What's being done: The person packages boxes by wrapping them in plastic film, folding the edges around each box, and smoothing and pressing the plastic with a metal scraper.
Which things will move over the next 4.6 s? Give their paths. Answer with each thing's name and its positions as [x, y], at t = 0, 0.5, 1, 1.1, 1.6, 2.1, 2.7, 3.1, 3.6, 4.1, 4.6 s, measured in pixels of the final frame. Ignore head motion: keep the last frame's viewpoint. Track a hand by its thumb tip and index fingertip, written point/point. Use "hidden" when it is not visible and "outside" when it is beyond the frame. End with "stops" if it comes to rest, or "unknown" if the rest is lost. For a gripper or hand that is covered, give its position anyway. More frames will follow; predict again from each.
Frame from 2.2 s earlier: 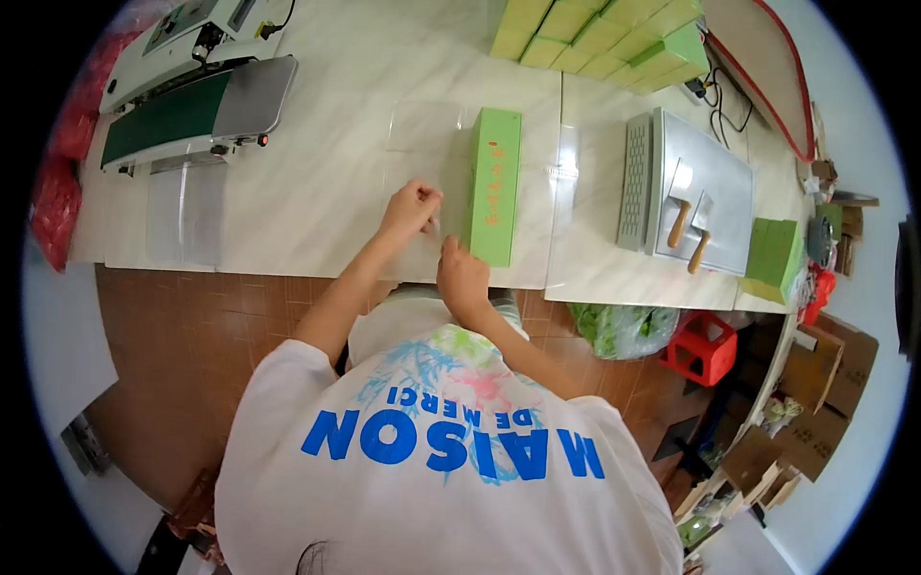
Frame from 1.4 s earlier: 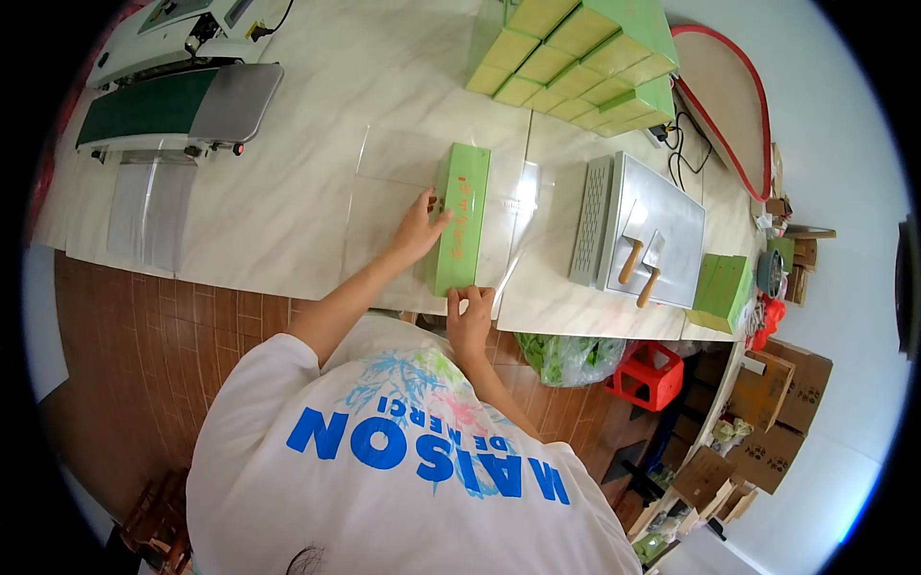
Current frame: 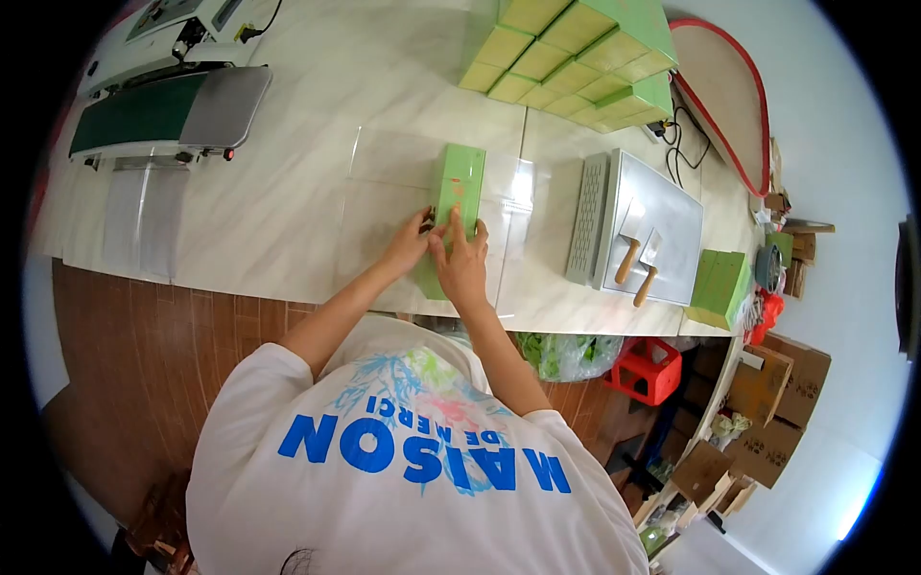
green rectangular box: [456, 218] [455, 218] [520, 233] [530, 226] [421, 252] [418, 269] [419, 268] [426, 253] [429, 238] stops
clear plastic film sheet: [462, 220] [458, 221] [515, 233] [526, 224] [419, 248] [417, 235] [423, 237] [427, 239] [432, 235] [430, 237] [436, 242]
left hand: [443, 226]/[430, 206] [419, 220]/[426, 222] [400, 189]/[419, 199] [401, 185]/[423, 198] [325, 172]/[361, 190] [374, 162]/[374, 172] [432, 198]/[430, 197] [421, 218]/[431, 210] [415, 238]/[432, 216] [408, 259]/[430, 220] [411, 259]/[430, 222]
right hand: [431, 241]/[458, 209] [428, 252]/[460, 210] [517, 274]/[552, 227] [529, 279]/[560, 227] [455, 288]/[420, 255] [445, 299]/[414, 267] [439, 299]/[414, 268] [441, 281]/[418, 243] [448, 266]/[451, 226] [496, 221]/[488, 211] [540, 282]/[545, 277]

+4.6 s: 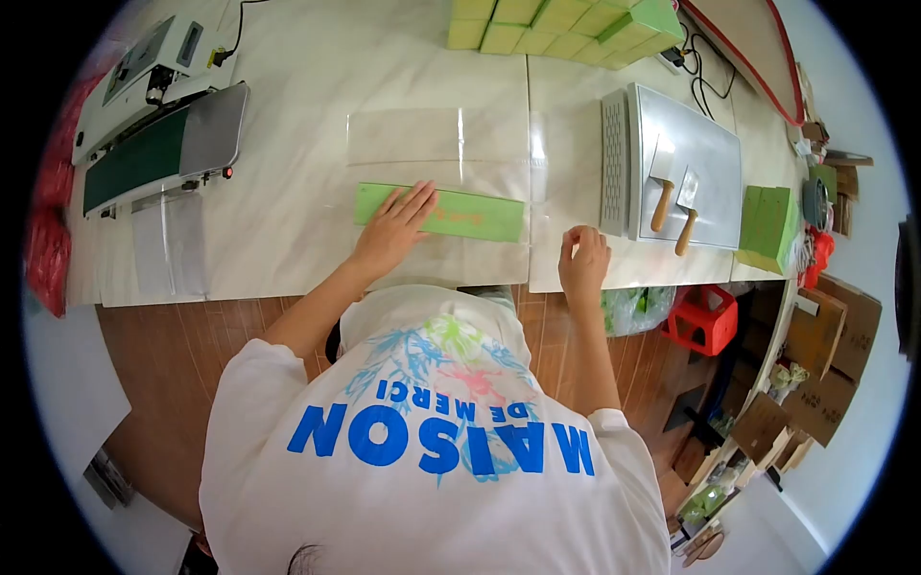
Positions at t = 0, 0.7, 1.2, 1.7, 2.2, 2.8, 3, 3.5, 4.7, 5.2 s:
left hand: [424, 235]/[435, 194] [420, 234]/[435, 193] [411, 256]/[431, 231] [387, 211]/[377, 182] [347, 186]/[351, 195] [346, 187]/[350, 197] [346, 187]/[350, 197] [343, 187]/[338, 187] [446, 247]/[460, 205] [443, 227]/[437, 220]
right hand: [566, 240]/[571, 234] [560, 244]/[561, 234] [482, 244]/[466, 211] [485, 243]/[465, 212] [484, 243]/[465, 213] [485, 244]/[464, 215] [484, 244]/[464, 215] [485, 243]/[465, 214] [537, 264]/[539, 261] [474, 236]/[478, 215]

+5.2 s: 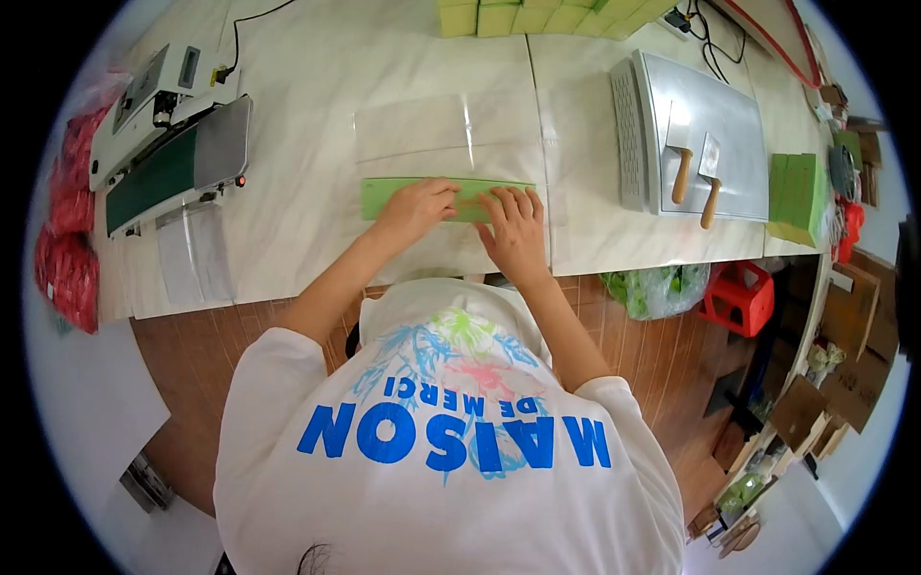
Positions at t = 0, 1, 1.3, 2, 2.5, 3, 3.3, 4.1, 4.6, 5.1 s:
metal scraper with wooden handle: [681, 148] [681, 148] [681, 148] [681, 148] [681, 148] [681, 148] [681, 148] [678, 147] [537, 163] [476, 197]
left hand: [451, 213]/[445, 207] [379, 206]/[372, 202] [375, 203]/[369, 201] [378, 196]/[369, 195] [380, 192]/[369, 192] [379, 192]/[368, 191] [379, 189]/[370, 185] [395, 186]/[392, 179] stops
right hand: [483, 221]/[483, 199] [488, 205]/[489, 201] [506, 212]/[509, 206] [517, 206]/[522, 205] [518, 204]/[522, 202] [440, 223]/[416, 196] [420, 215]/[399, 188] [671, 168]/[684, 160] [567, 189]/[567, 179] [499, 206]/[498, 194]

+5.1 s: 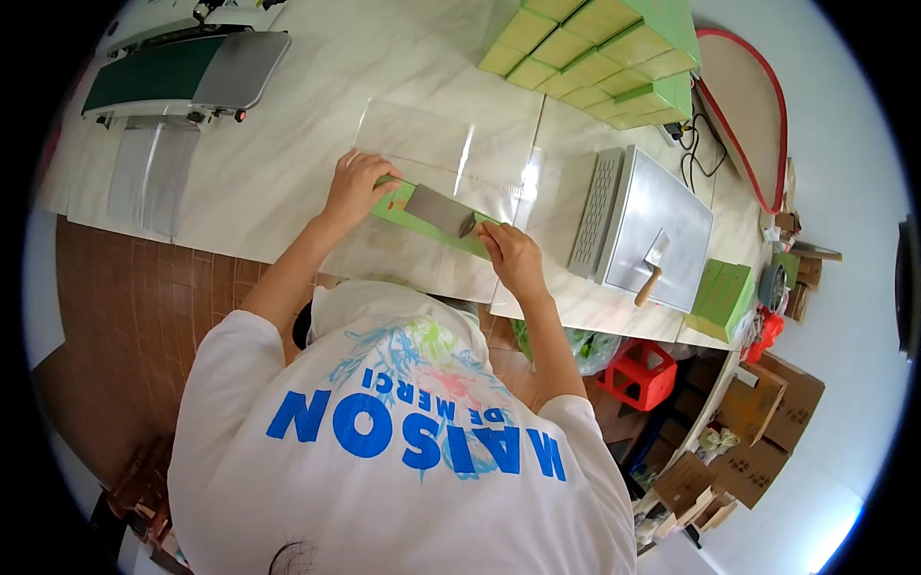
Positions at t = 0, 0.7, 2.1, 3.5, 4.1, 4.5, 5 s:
metal scraper with wooden handle: [460, 223] [451, 246] [463, 233] [441, 217] [415, 229] [366, 195] [503, 157]
left hand: [394, 185]/[392, 177] [395, 185]/[393, 178] [337, 162]/[325, 155] [347, 172]/[340, 185] [340, 173]/[348, 183] [342, 177]/[354, 179] [331, 170]/[345, 176]
right hand: [483, 238]/[484, 227] [455, 274]/[464, 268] [484, 259]/[488, 249] [460, 238]/[462, 230] [425, 256]/[431, 252] [377, 217]/[384, 216] [507, 183]/[510, 186]

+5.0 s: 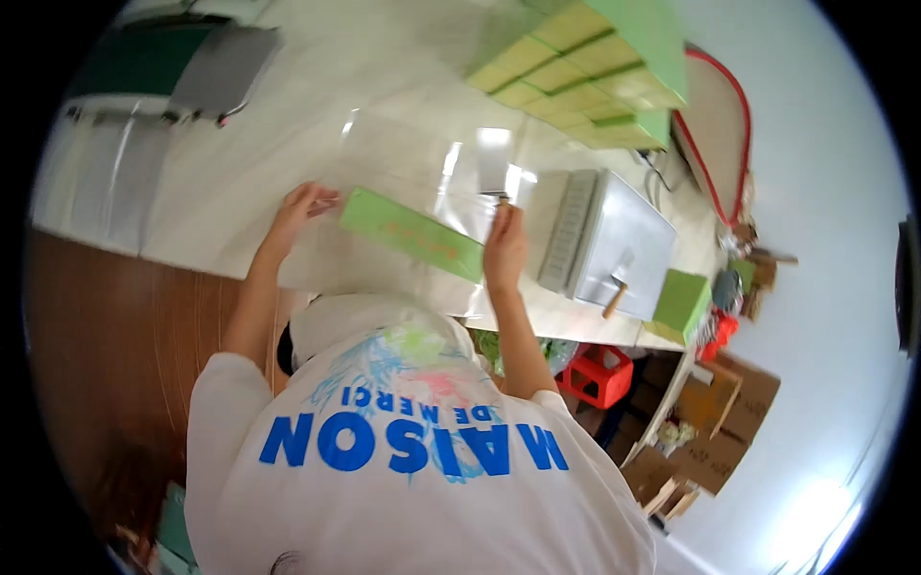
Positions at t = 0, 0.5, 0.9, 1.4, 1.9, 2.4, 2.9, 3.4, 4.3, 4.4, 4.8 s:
green rectangular box: [413, 234] [413, 234] [417, 236] [431, 227] [471, 255] [474, 259] [459, 252] stops
clear plastic film sheet: [413, 234] [413, 234] [417, 236] [431, 227] [471, 255] [476, 260] [462, 252] stops
metal scraper with wooden handle: [495, 184] [607, 253] [608, 262] stops
metal scraper with wooden handle: [622, 282] [622, 282] [622, 282] [622, 282] [622, 282] [621, 279] [566, 310] [548, 324] [539, 319] [541, 320] [552, 335]
left hand: [317, 185]/[330, 191] [289, 202]/[300, 203] [309, 214]/[322, 217] [339, 206]/[387, 188] [406, 223]/[409, 191] [524, 271]/[505, 272] [504, 283]/[493, 288] [487, 272]/[478, 272] [494, 273]/[486, 267] stops
right hand: [498, 210]/[499, 211] [598, 261]/[613, 267] [391, 251]/[412, 202] [434, 275]/[471, 237] [583, 278]/[607, 270] [620, 285]/[619, 293] [578, 330]/[584, 321] [560, 338]/[570, 329] [538, 331]/[549, 323] [539, 334]/[550, 324] [559, 348]/[568, 338]

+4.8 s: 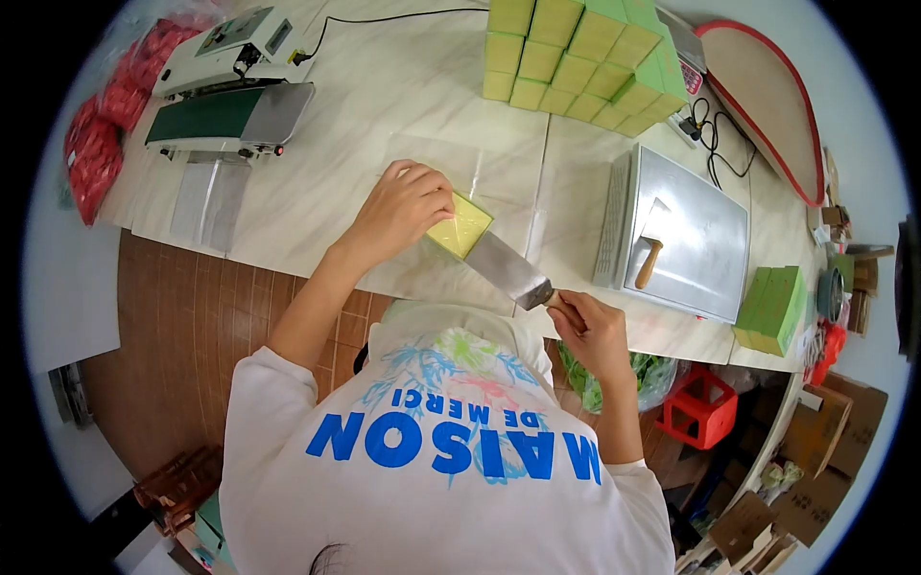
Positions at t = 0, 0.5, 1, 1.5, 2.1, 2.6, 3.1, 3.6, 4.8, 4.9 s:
green rectangular box: [443, 217] [444, 214] [441, 216] [448, 220] [440, 216] [493, 202] [569, 239] [508, 225] [475, 212] [475, 213]
clear plastic film sheet: [446, 220] [444, 214] [441, 216] [448, 220] [443, 218] [493, 202] [569, 239] [508, 225] [475, 209] [475, 210]
metal scraper with wooden handle: [525, 285] [495, 263] [495, 243] [503, 243] [698, 275] [687, 275] stops
left hand: [452, 215]/[443, 209] [444, 208]/[445, 197] [455, 200]/[462, 180] [445, 221]/[450, 210] [426, 242]/[425, 162] [499, 199]/[462, 152] [526, 247]/[518, 215] [460, 208]/[474, 176] [519, 260]/[508, 247] [514, 251]/[503, 241]
right hand: [553, 312]/[561, 299] [522, 290]/[527, 277] [522, 266]/[527, 254] [525, 265]/[529, 257] [700, 279]/[699, 285] [608, 259]/[629, 246] [532, 270]/[594, 259] [508, 281]/[559, 236] [650, 251]/[654, 258] [644, 251]/[649, 256]

